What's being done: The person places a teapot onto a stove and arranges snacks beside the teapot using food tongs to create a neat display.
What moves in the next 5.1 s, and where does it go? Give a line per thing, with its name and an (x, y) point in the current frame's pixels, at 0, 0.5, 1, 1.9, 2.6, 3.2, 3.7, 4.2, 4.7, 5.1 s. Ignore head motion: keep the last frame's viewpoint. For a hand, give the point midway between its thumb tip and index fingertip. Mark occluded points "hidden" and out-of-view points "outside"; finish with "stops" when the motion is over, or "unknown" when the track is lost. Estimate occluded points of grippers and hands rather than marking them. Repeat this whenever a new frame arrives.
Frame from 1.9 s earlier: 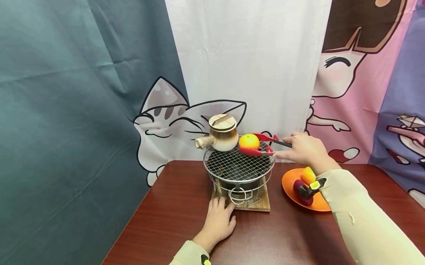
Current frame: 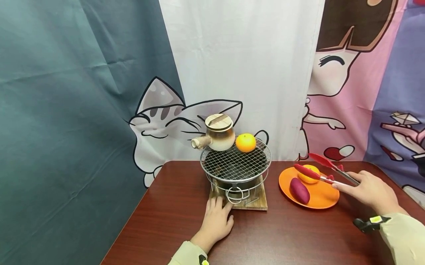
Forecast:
red-tipped metal food tongs: (330, 173) (333, 183) (334, 184) (335, 181) (332, 173) (326, 168) (316, 163) (315, 160) (309, 158) (303, 157)
orange: (309, 173) (309, 173) (309, 174) (309, 170) (304, 164) (297, 159) (284, 154) (283, 151) (276, 151) (270, 150)
right hand: (343, 180) (348, 189) (348, 191) (350, 187) (343, 179) (337, 173) (327, 169) (326, 167) (321, 165) (314, 165)

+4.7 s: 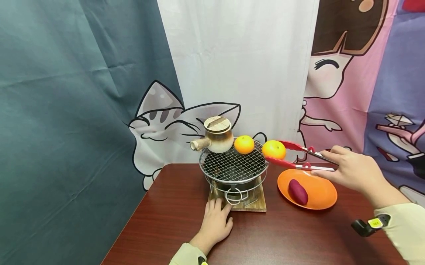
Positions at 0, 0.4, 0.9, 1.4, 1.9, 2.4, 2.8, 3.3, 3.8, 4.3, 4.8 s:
red-tipped metal food tongs: (306, 158) (300, 157) (293, 159) (286, 160) (284, 161) (285, 161) (295, 161) (318, 177) (321, 191) (321, 197) (321, 197)
orange: (274, 152) (268, 152) (261, 154) (256, 155) stops
right hand: (318, 165) (311, 165) (304, 166) (298, 166) (294, 167) (295, 167) (306, 169) (329, 184) (335, 200) (337, 206) (336, 208)

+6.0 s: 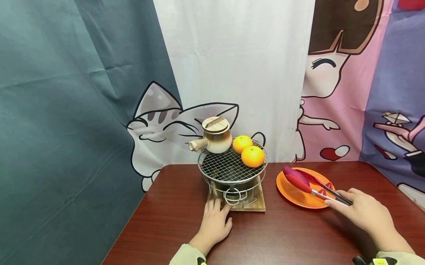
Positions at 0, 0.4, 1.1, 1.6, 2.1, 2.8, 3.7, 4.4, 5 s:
red-tipped metal food tongs: (321, 189) (321, 179) (316, 171) (316, 175) (311, 182) (315, 179) (313, 159) (297, 158) (271, 162)
purple sweet potato: (296, 177) (296, 165) (290, 176) (297, 179) (297, 176) (298, 168) (290, 145) (271, 142) (247, 149)
right hand: (334, 198) (333, 189) (328, 181) (327, 186) (323, 191) (325, 189) (320, 171) (305, 172) (279, 177)

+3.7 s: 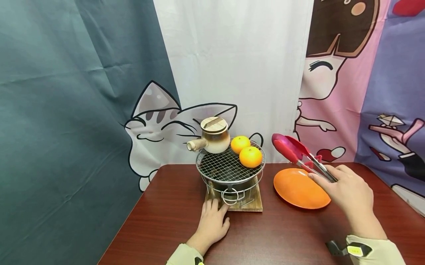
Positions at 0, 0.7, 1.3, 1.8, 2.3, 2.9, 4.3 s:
red-tipped metal food tongs: (310, 160) (295, 158) (269, 163) (251, 170) (246, 175) (243, 174) (257, 162)
purple sweet potato: (288, 146) (269, 143) (245, 149) (231, 157) (225, 163) (224, 164) (223, 166)
right hand: (317, 172) (302, 172) (277, 177) (260, 182) (254, 186) (253, 186) (265, 174)

